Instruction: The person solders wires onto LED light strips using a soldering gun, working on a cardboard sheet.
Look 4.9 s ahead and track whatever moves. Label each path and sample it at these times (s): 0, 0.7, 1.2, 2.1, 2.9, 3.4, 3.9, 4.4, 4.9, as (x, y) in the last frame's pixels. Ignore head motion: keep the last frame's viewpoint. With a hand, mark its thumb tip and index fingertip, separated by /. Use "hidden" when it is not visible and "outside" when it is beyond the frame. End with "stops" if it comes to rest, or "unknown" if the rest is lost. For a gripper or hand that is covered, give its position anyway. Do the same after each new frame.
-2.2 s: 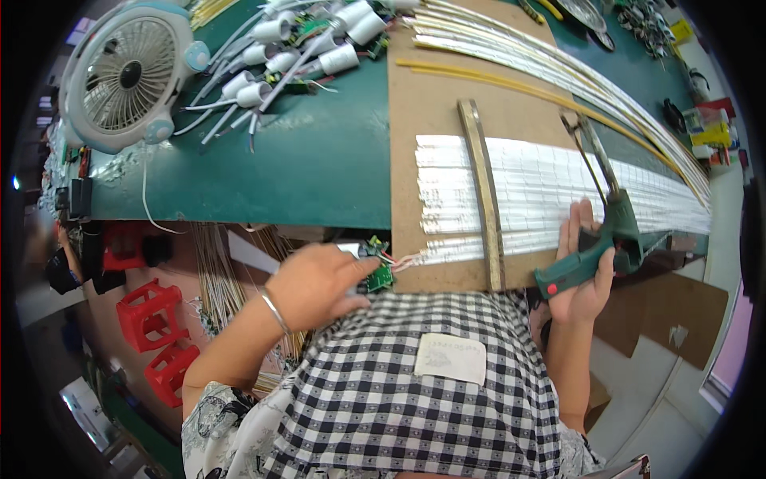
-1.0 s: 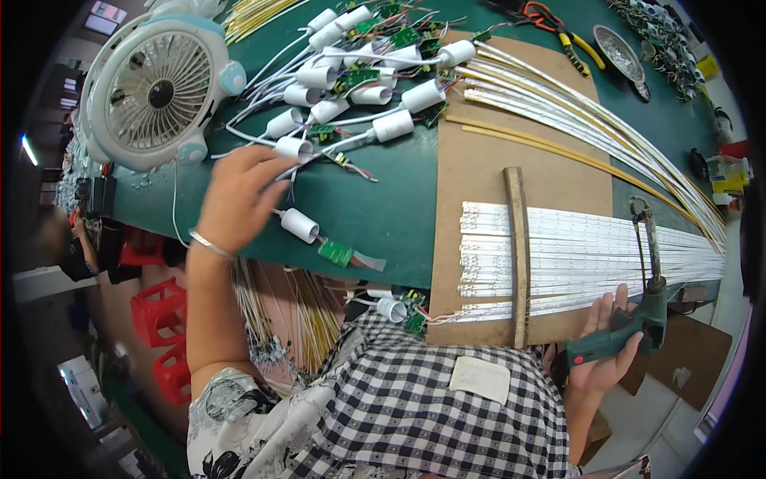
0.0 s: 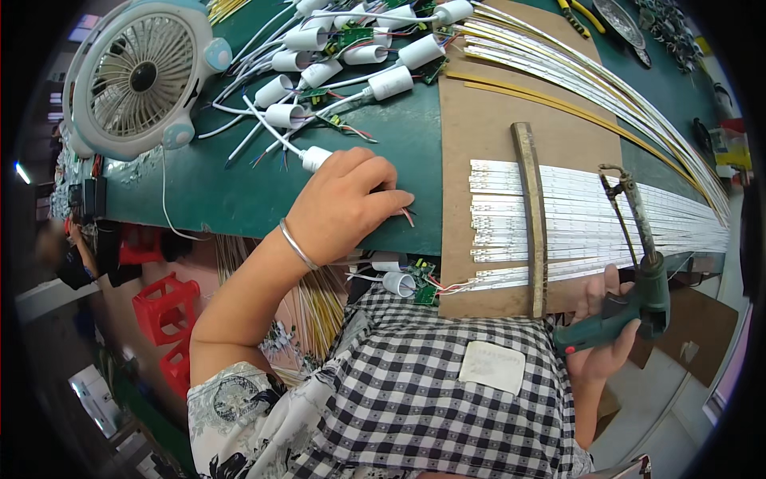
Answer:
green soldering gun: (647, 291) (578, 261) (516, 238) (554, 349) (553, 345) (551, 344) (548, 342) (555, 350) (557, 348)
white end cap with cable and circuit board: (318, 160) (386, 224) (395, 244) (369, 239) stops
left hand: (388, 217)/(406, 199) (453, 266)/(466, 261) (463, 296)/(473, 292) (452, 277)/(466, 272) (452, 279)/(467, 273) stops
right hand: (638, 325)/(625, 278) (528, 308)/(525, 299) (480, 298)/(486, 276) (529, 362)/(539, 345) (528, 364)/(537, 347) (535, 356)/(538, 347) (530, 362)/(535, 347) (536, 363)/(542, 347) (538, 363)/(541, 349)

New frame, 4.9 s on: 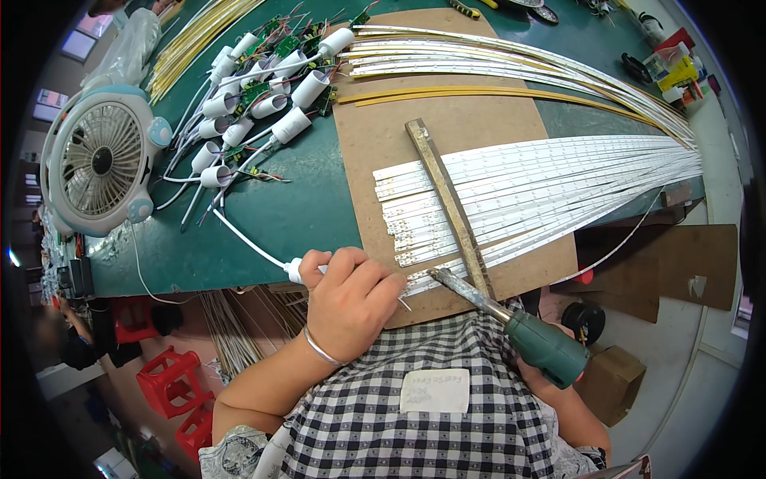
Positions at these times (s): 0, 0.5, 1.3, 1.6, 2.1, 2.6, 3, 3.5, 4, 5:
green soldering gun: (531, 336) (532, 334) (523, 337) (520, 337) (552, 329) (539, 329) (539, 328) (539, 328) (536, 333) (560, 318)
right hand: (515, 358)/(513, 342) (516, 359)/(515, 341) (509, 364)/(506, 344) (509, 363)/(505, 344) (535, 353)/(534, 338) (527, 361)/(527, 336) (529, 360)/(527, 336) (526, 359)/(526, 339) (525, 357)/(523, 340) (530, 348)/(534, 329)

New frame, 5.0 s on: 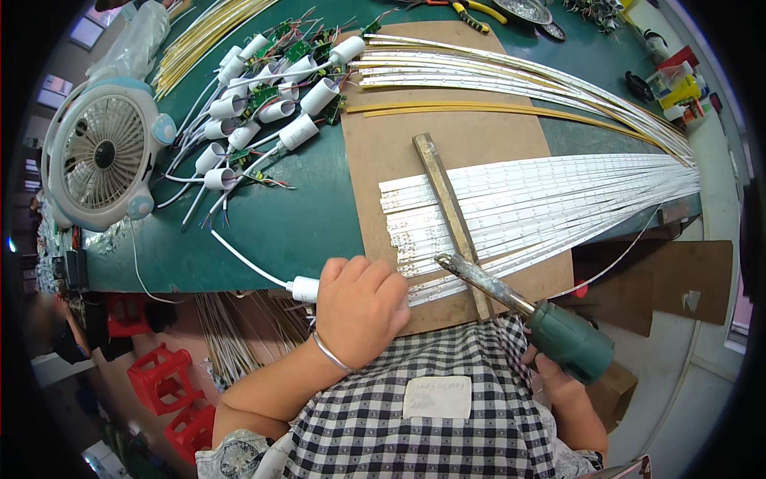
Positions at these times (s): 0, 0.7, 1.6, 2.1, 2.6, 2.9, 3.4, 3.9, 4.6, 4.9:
green soldering gun: (555, 331) (555, 323) (570, 312) (584, 287) (585, 287) (572, 296) (566, 302) (508, 254) (462, 235) (460, 239)
white end cap with cable and circuit board: (305, 289) (309, 307) hidden hidden (336, 314) hidden hidden hidden hidden hidden
white end cap with cable and circuit board: (220, 178) (220, 178) (220, 178) (220, 178) (214, 178) (284, 234) (291, 232) (307, 245) stops
left hand: (396, 295)/(394, 297) (401, 310)/(403, 295) (413, 293)/(415, 225) (388, 290)/(397, 230) (283, 184)/(282, 179) (373, 265)/(374, 260) (370, 271)/(377, 262) (388, 288)/(395, 281) (376, 285)/(378, 282) (375, 287)/(379, 282)
right hand: (526, 359)/(530, 341) (526, 353)/(530, 336) (544, 341)/(556, 294) (570, 317)/(563, 292) (569, 318)/(561, 292) (551, 328)/(558, 283) (543, 335)/(553, 292) (490, 308)/(487, 243) (450, 288)/(444, 229) (447, 292)/(440, 235)

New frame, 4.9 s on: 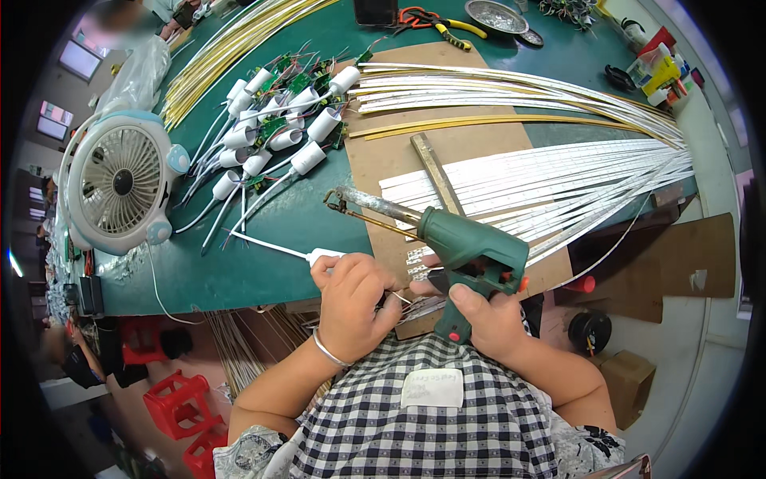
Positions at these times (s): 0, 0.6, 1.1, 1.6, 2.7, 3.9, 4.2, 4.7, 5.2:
green soldering gun: (460, 242) (548, 277) (534, 324) (522, 324) (532, 329) (533, 326) (533, 326) (526, 327) (544, 321)
left hand: (387, 294)/(390, 288) (395, 287)/(395, 281) (394, 284)/(397, 279) (397, 281)/(396, 278) (401, 280)/(397, 278) (404, 289)/(406, 284) (405, 285)/(403, 283) stops
right hand: (451, 289)/(442, 241) (537, 315)/(535, 264) (528, 348)/(528, 314) (509, 348)/(511, 326) (518, 352)/(517, 339) (520, 346)/(521, 334) (519, 344)/(519, 338) (514, 348)/(514, 337) (515, 352)/(521, 327)

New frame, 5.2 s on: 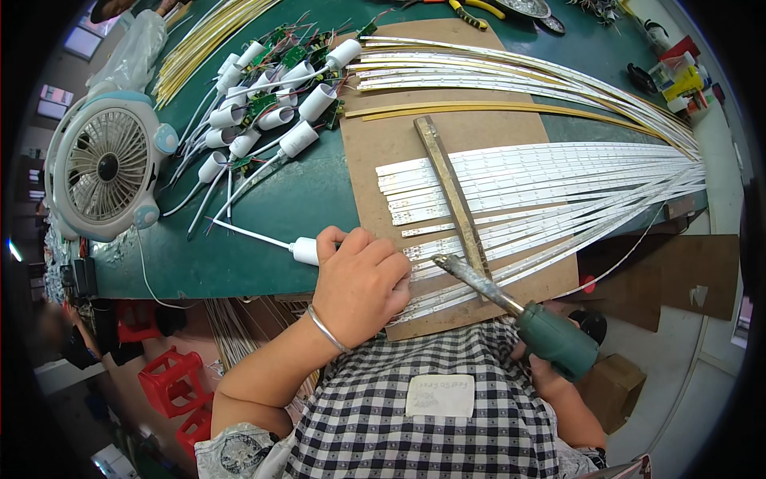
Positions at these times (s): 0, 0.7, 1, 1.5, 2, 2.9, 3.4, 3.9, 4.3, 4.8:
green soldering gun: (543, 328) (554, 313) (557, 308) (558, 305) (564, 305) (557, 321) (541, 346) (536, 343) (532, 338) (527, 336)
white end cap with cable and circuit board: (306, 250) (300, 255) (318, 259) (318, 259) (318, 259) (316, 278) (315, 287) (299, 280) stops
white end cap with cable and circuit board: (317, 102) (317, 102) (317, 102) (294, 129) (314, 218) (320, 250) (323, 242) stops
left hand: (397, 280)/(398, 278) (402, 276)/(399, 272) (378, 190)/(368, 159) (311, 159)/(331, 130) (332, 224)/(327, 197) (382, 296)/(391, 290) (396, 317)/(411, 307) (384, 287)/(391, 281) (387, 290)/(396, 286) (386, 291)/(401, 284)
right hand: (510, 358)/(518, 332) (540, 338)/(532, 310) (545, 335)/(540, 303) (548, 331)/(538, 300) (550, 335)/(541, 299) (543, 345)/(534, 310) (518, 366)/(529, 342) (514, 371)/(520, 342) (513, 365)/(515, 342) (512, 361)/(515, 340)

